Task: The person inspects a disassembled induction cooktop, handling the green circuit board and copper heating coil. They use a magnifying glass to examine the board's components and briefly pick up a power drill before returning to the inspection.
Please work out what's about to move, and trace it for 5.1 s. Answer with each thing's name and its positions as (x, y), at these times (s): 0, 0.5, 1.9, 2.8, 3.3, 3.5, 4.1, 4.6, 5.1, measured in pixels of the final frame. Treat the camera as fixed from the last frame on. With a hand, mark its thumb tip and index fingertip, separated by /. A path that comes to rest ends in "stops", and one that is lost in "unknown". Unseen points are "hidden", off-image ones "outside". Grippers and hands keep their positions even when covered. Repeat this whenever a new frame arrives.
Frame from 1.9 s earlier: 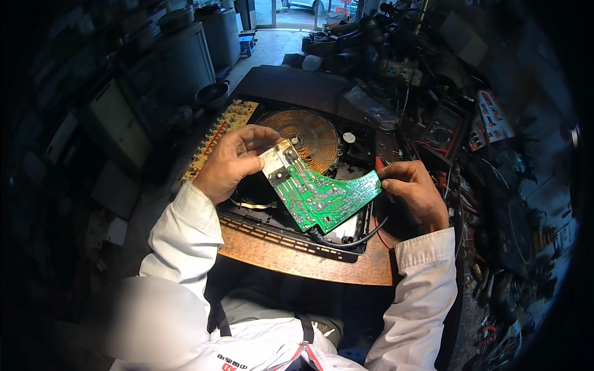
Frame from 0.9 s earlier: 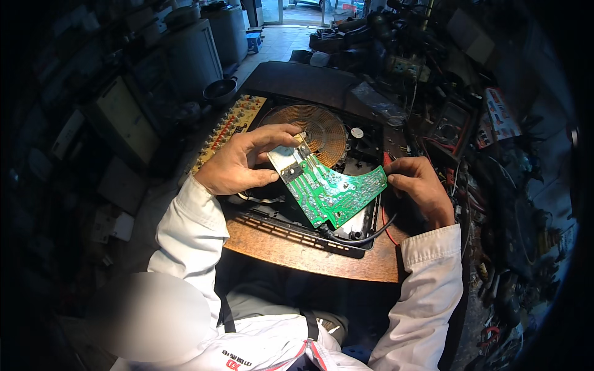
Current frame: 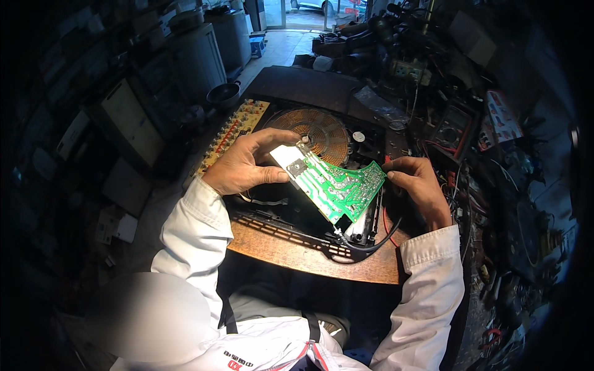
green circuit board with heatsink: (330, 184) (322, 156) (318, 148) stops
left hand: (289, 179)/(298, 139) (287, 147)/(288, 138) (280, 131)/(263, 152) (281, 133)/(264, 154) (281, 133)/(264, 154) (281, 132)/(265, 154) (281, 133)/(265, 154) (278, 133)/(263, 152) (275, 133)/(262, 150)
right hand: (390, 175)/(383, 169) (386, 177)/(380, 169) (370, 176)/(367, 164) (372, 175)/(367, 168) stops

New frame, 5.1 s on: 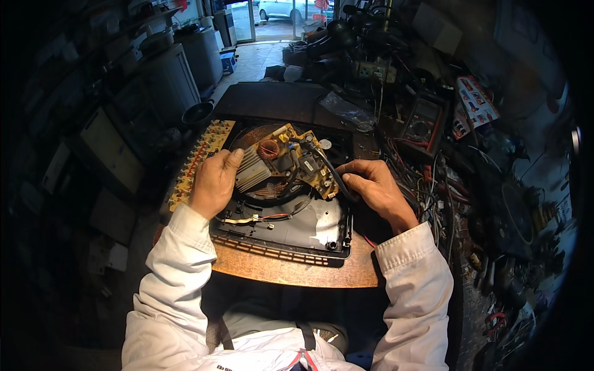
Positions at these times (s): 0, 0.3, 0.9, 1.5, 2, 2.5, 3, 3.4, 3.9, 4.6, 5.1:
green circuit board with heatsink: (284, 160) (285, 161) (286, 162) (286, 162) (286, 162) (285, 163) (285, 163) (286, 164) (290, 168) (292, 201) (294, 203)
left hand: (241, 151)/(232, 169) (243, 150)/(234, 169) (247, 151)/(237, 171) (246, 151)/(235, 171) (247, 150)/(235, 171) (248, 149)/(236, 172) (247, 149)/(238, 170) (247, 150)/(240, 170) (252, 155)/(245, 164) (257, 175)/(249, 160) (257, 174)/(252, 155)
right hand: (346, 177)/(336, 173) (347, 177)/(338, 173) (348, 177)/(340, 171) (346, 179)/(340, 171) (347, 179)/(340, 172) (344, 180)/(340, 173) (341, 186)/(340, 175) (340, 187)/(339, 177) (348, 191)/(348, 182) (351, 194)/(351, 185) (349, 183)/(354, 174)

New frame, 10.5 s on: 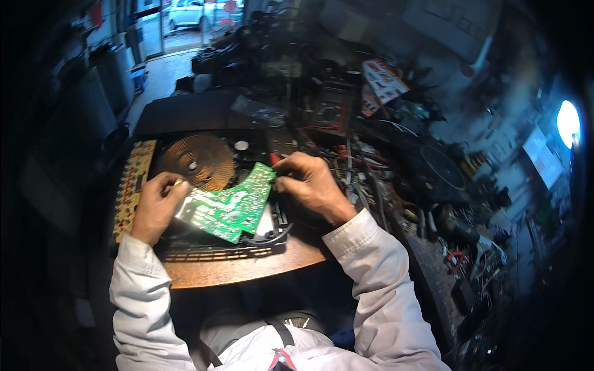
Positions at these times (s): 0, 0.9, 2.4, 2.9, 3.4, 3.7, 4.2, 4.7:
green circuit board with heatsink: (226, 208) (204, 187) hidden (187, 187) (202, 197) (215, 203) (214, 204) (197, 206)
black glass cooktop panel with gold ring: (436, 169) (436, 169) (436, 169) (436, 169) (436, 169) (436, 169) (439, 170) (418, 145)
left hand: (187, 184)/(187, 184) (169, 166)/(170, 168) unknown
right hand: (282, 179)/(279, 169) (376, 297)/(382, 297) (458, 327)/(485, 310) (471, 314)/(492, 305) (477, 313)/(494, 298) (470, 275)/(482, 256) (445, 207)/(454, 192) (467, 163)/(476, 158)

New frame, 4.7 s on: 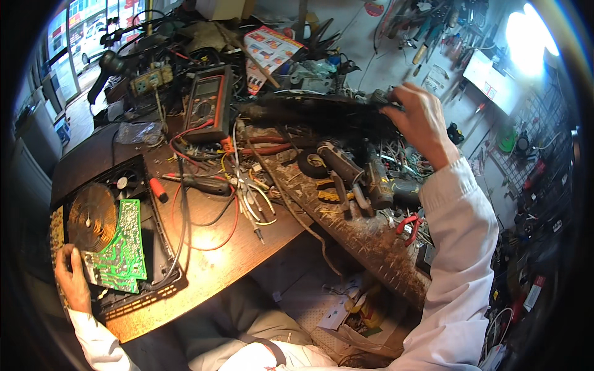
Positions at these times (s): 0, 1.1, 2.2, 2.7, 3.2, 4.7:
green circuit board with heatsink: (118, 254) (111, 244) (107, 246) (107, 240) (120, 249) (124, 251)
black glass cooktop panel with gold ring: (325, 107) (351, 128) stops
wide paint brush: (442, 198) (442, 198) (439, 195) (456, 174) (451, 180) (442, 195)
left hand: (72, 250)/(72, 249) (67, 242)/(68, 245) (66, 242)/(67, 242) (65, 239)/(66, 237) (74, 244)/(73, 243) (192, 283)/(189, 293)
right hand: (387, 111)/(398, 102) (329, 180)/(329, 173) (443, 198)/(451, 191) (461, 193)/(465, 181) (461, 196)/(466, 191) (392, 321)/(404, 319)

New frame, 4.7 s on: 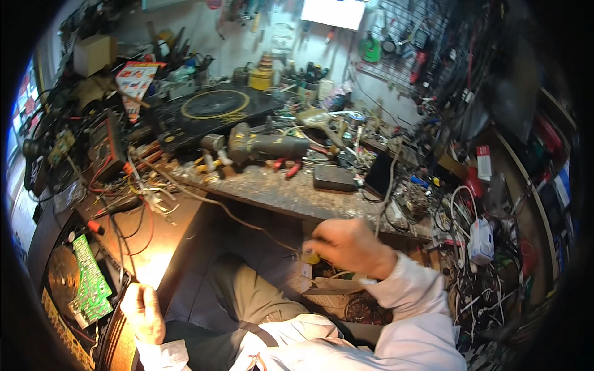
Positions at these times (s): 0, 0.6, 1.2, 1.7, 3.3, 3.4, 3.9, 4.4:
black glass cooktop panel with gold ring: (213, 109) (213, 109) (213, 109) (213, 110) (202, 80) stops
left hand: (146, 288)/(149, 299) (114, 276)/(118, 288) (160, 257)/(155, 259) (211, 148)/(211, 112) (198, 72)/(184, 52) (201, 72)/(186, 53) stops
right hand: (309, 243)/(322, 237) (298, 258)/(306, 253) (313, 230)/(323, 219) (312, 219)/(315, 210) (318, 214)/(317, 208) (302, 194)/(302, 183) (231, 136)/(235, 128) (238, 111)/(249, 104)

